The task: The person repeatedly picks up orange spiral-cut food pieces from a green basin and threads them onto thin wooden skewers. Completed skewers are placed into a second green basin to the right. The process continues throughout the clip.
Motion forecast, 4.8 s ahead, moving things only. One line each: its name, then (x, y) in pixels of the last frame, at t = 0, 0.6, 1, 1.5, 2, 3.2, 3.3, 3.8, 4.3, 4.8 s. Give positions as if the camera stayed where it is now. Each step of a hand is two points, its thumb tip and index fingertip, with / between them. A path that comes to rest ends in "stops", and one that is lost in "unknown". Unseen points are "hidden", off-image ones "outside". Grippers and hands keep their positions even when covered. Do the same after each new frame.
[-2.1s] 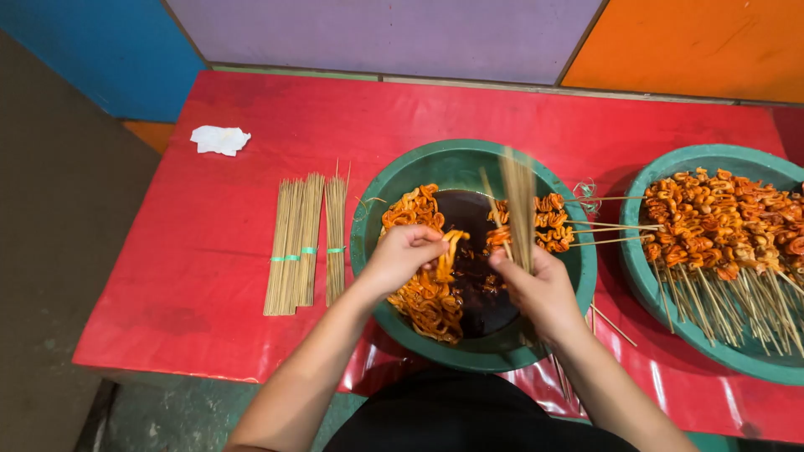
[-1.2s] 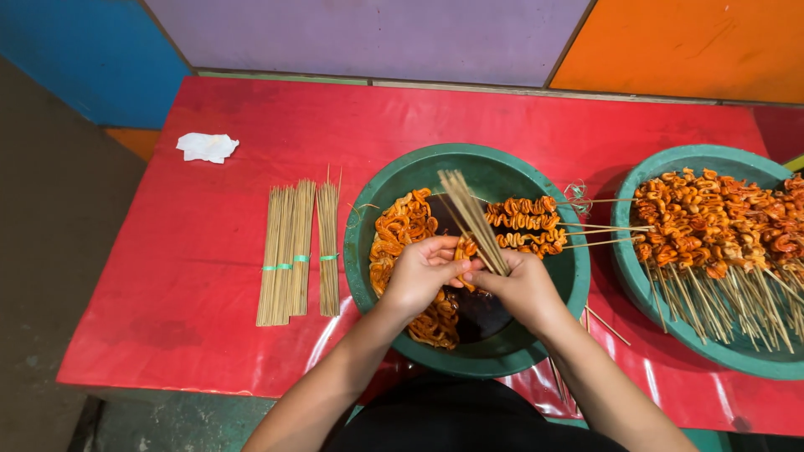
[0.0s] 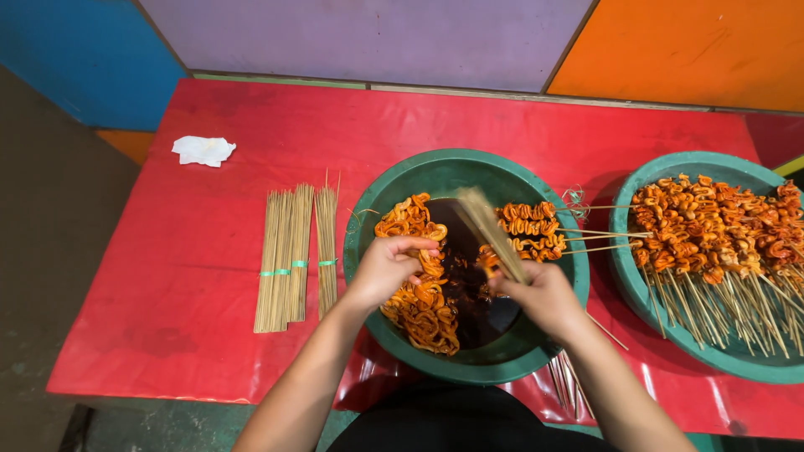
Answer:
loose bunch of wooden skewers: (496, 241) (499, 263) (501, 266) (504, 263) (508, 253) (499, 248) (497, 245) (512, 249) (504, 250) (502, 250)
wooden skewer with orange food: (487, 257) (477, 276) (479, 277) (480, 277) (483, 271) (475, 264) (474, 262) (486, 267) (481, 264) (480, 263)
orange food strip: (430, 257) (421, 242) (434, 236) (425, 236) (432, 239) (439, 236) (442, 236) (445, 245) (445, 239) (447, 235)
left hand: (420, 262)/(436, 243) (424, 246)/(419, 235) (429, 242)/(436, 228) (432, 239)/(436, 226) (434, 245)/(433, 226) (430, 242)/(435, 224) (430, 245)/(437, 228) (422, 236)/(432, 229) (429, 224)/(423, 216) (427, 228)/(425, 213)
right hand: (495, 283)/(491, 282) (495, 299)/(487, 296) (497, 301)/(491, 302) (499, 301)/(492, 301) (505, 292)/(499, 289) (495, 285)/(490, 281) (494, 284)/(487, 280) (515, 288)/(507, 283) (505, 287)/(500, 282) (504, 286)/(498, 277)

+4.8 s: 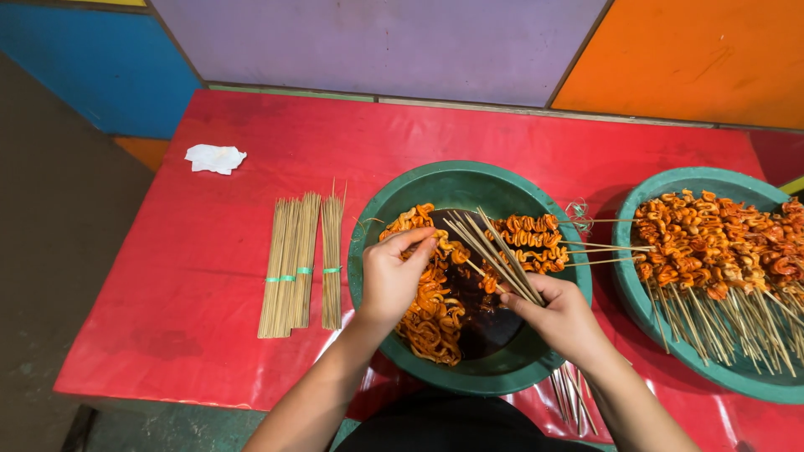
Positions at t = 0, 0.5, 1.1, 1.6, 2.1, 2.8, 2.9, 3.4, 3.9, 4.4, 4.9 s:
loose bunch of wooden skewers: (505, 264) (504, 257) (521, 268) (508, 264) (501, 256) (516, 258) (515, 264) (524, 276) (524, 286) (518, 281) (530, 272)
wooden skewer with orange food: (484, 276) (481, 271) (490, 279) (483, 274) (473, 266) (493, 275) (492, 280) (500, 288) (496, 297) (491, 296) (497, 286)
orange food strip: (451, 249) (454, 245) (457, 259) (455, 247) (467, 262) (490, 271) (488, 276) (497, 284) (494, 294) (488, 293) (496, 285)
orange food strip: hidden hidden hidden hidden hidden hidden hidden (459, 299) (454, 267) (445, 251) (448, 259)
left hand: (432, 241)/(429, 226) (441, 250)/(443, 234) (434, 250)/(442, 240) (434, 235)/(439, 235) (455, 255)/(459, 254) (446, 305)/(451, 308) (436, 307)/(445, 308) (453, 294)/(455, 285) (455, 261)/(454, 253) (446, 254)/(453, 242) (447, 263)/(444, 251)
right hand: (507, 300)/(502, 290) (503, 296)/(496, 288) (523, 305)/(515, 299) (506, 300)/(500, 292) (495, 295)/(494, 293) (510, 294)/(511, 306) (511, 302)/(507, 308) (520, 313)/(515, 317) (520, 324)/(516, 328) (515, 319)/(513, 331) (521, 311)/(520, 319)

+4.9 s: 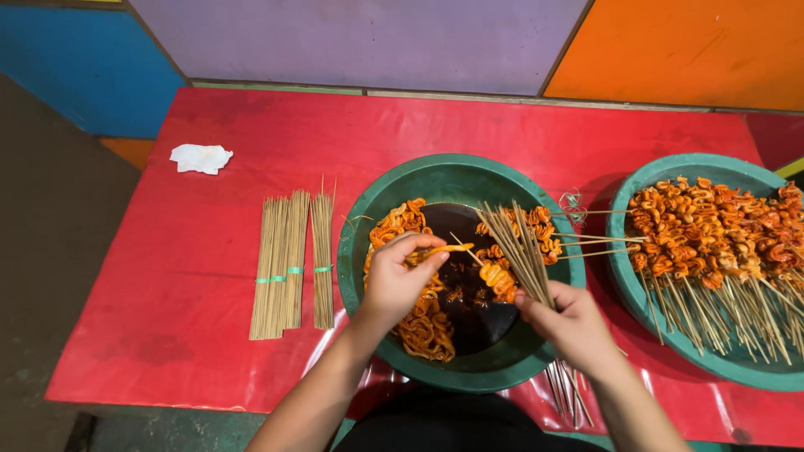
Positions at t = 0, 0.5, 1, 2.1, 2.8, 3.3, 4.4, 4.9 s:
loose bunch of wooden skewers: (528, 261) (529, 267) (520, 261) (520, 264) (516, 257) (528, 268) (513, 258) (507, 250)
wooden skewer with orange food: (495, 276) (501, 287) (494, 275) (492, 273) (488, 268) (495, 281) (480, 262) (475, 257)
orange food strip: (494, 275) (500, 287) (493, 274) (494, 275) (493, 273) (501, 285) (488, 269) (481, 265)
orange food strip: (446, 250) (458, 265) (456, 246) (460, 253) (461, 250) (465, 266) (461, 244) (455, 238)
left hand: (445, 254)/(441, 243) (452, 259)/(459, 254) (439, 251)/(444, 236) (442, 240)/(441, 233) (445, 262)/(446, 245) (442, 251)/(451, 247) (445, 237)/(432, 209) (459, 249)/(448, 220)
right hand: (520, 300)/(519, 309) (533, 305)/(532, 313) (523, 300)/(522, 306) (523, 298)/(520, 299) (519, 294)/(513, 288) (534, 305)/(527, 303) (515, 295)/(511, 292) (503, 287)/(498, 285)

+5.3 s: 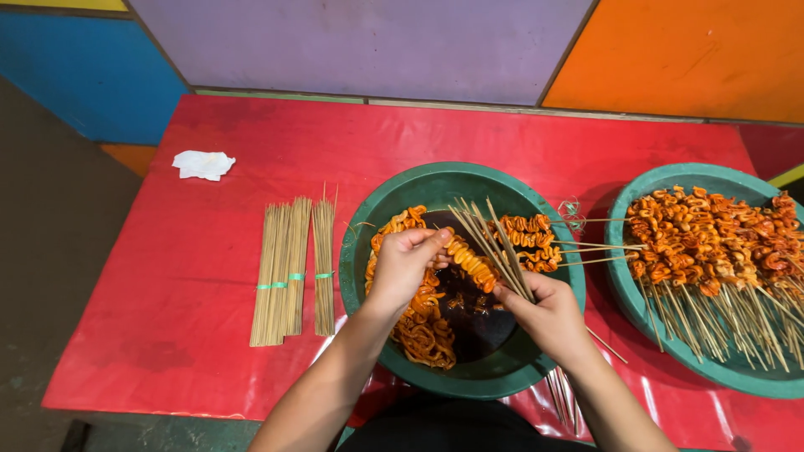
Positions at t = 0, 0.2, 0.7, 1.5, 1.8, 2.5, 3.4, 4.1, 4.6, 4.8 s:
loose bunch of wooden skewers: (501, 255) (500, 251) (497, 248) (503, 249) (503, 253) (501, 254) (499, 251) (519, 222) (580, 229) (541, 212)
wooden skewer with orange food: (471, 262) (470, 260) (457, 238) (460, 244) (461, 249) (459, 252) (459, 248) (495, 228) (524, 239) (525, 239)
orange food strip: (479, 271) (477, 268) (459, 242) (473, 257) (472, 261) (470, 264) (470, 262) hidden hidden hidden
orange food strip: (456, 249) (456, 245) (438, 214) (436, 215) (438, 220) (433, 223) (434, 220) hidden hidden hidden
left hand: (445, 234)/(450, 243) (442, 230)/(447, 231) (458, 246)/(451, 231) (454, 235)/(442, 211) (453, 238)/(443, 217) (422, 209)/(409, 189) (451, 239)/(434, 216) (448, 269)/(428, 237) (411, 265)/(409, 254) (398, 255)/(396, 248)
right hand: (499, 292)/(495, 292) (498, 288)/(495, 291) (497, 290)/(491, 288) (498, 288)/(495, 291) (497, 291)/(495, 293) (495, 295)/(493, 296) (495, 291)/(492, 294) (535, 251)/(543, 249) (570, 236)/(568, 234) (567, 237)/(567, 232)

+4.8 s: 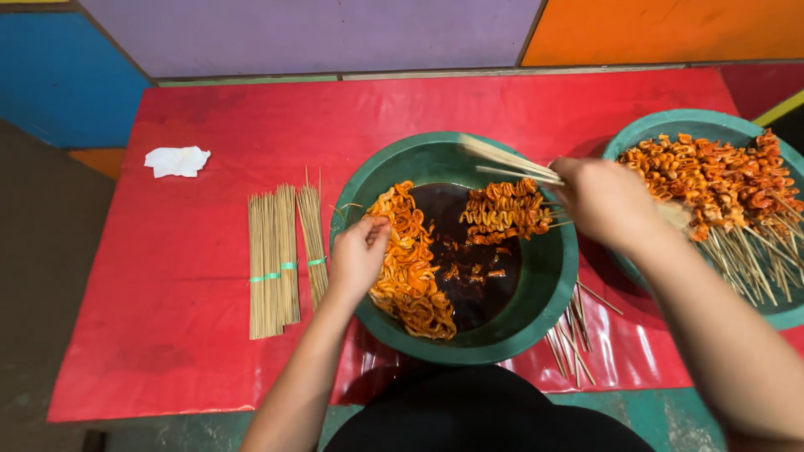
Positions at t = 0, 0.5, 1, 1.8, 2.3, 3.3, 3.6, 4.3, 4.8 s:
loose bunch of wooden skewers: (528, 168) (496, 274) (519, 254) (490, 220) (472, 222) (492, 216) (498, 227) (509, 243) (589, 258)
orange food strip: hidden hidden (418, 230) (482, 252) (468, 258) (445, 251) (431, 253) (438, 243) (444, 242)
single wooden skewer: hidden hidden hidden hidden hidden hidden (469, 210) (468, 244) (551, 240)
left hand: (387, 227)/(385, 220) (390, 232)/(399, 230) (414, 236)/(407, 233) (485, 254)/(479, 233) (462, 253)/(456, 234) (421, 264)/(441, 259) (423, 258)/(427, 246) (433, 230)/(435, 227) (443, 226)/(443, 217)
right hand: (554, 191)/(554, 186) (489, 284)/(474, 289) (507, 275)/(496, 266) (490, 262)/(486, 258) (475, 260)/(473, 259) (483, 253)/(483, 252) (492, 250)/(482, 249) (498, 272)/(495, 272) (574, 276)/(569, 276)

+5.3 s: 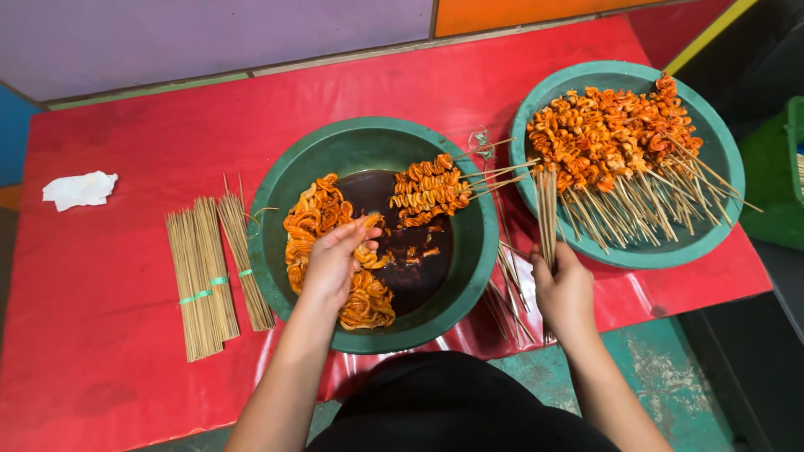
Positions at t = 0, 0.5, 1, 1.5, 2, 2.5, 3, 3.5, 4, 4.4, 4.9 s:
loose bunch of wooden skewers: (548, 232) (489, 236) (431, 244) (422, 244) (430, 244) (428, 243) (420, 231) (431, 228) (421, 224) (411, 226) (428, 223)
orange food strip: (368, 241) (372, 249) (353, 241) (333, 236) (333, 230) (322, 240) (321, 245) (341, 255) (344, 238) stops
single wooden skewer: (437, 233) (414, 237) (388, 241) (376, 244) (384, 252) (384, 253) (382, 251) (395, 258) (391, 249) (384, 249) (397, 248)
left hand: (362, 229)/(370, 219) (376, 242)/(378, 228) (362, 240)/(364, 226) (335, 236)/(340, 223) (336, 233)/(341, 218) (333, 235)/(339, 219) (330, 250)/(326, 227) (332, 251)/(345, 244) (329, 237)/(327, 225) (334, 252)/(333, 237) (321, 251)/(321, 240)
right hand: (536, 256)/(541, 253) (482, 258)/(470, 254) (420, 275)/(419, 272) (410, 273)/(410, 275) (419, 279)/(422, 284) (421, 279)/(421, 283) (413, 268)/(413, 269) (436, 263)/(435, 265) (421, 260)/(424, 264) (409, 263)/(408, 266) (430, 261)/(429, 263)

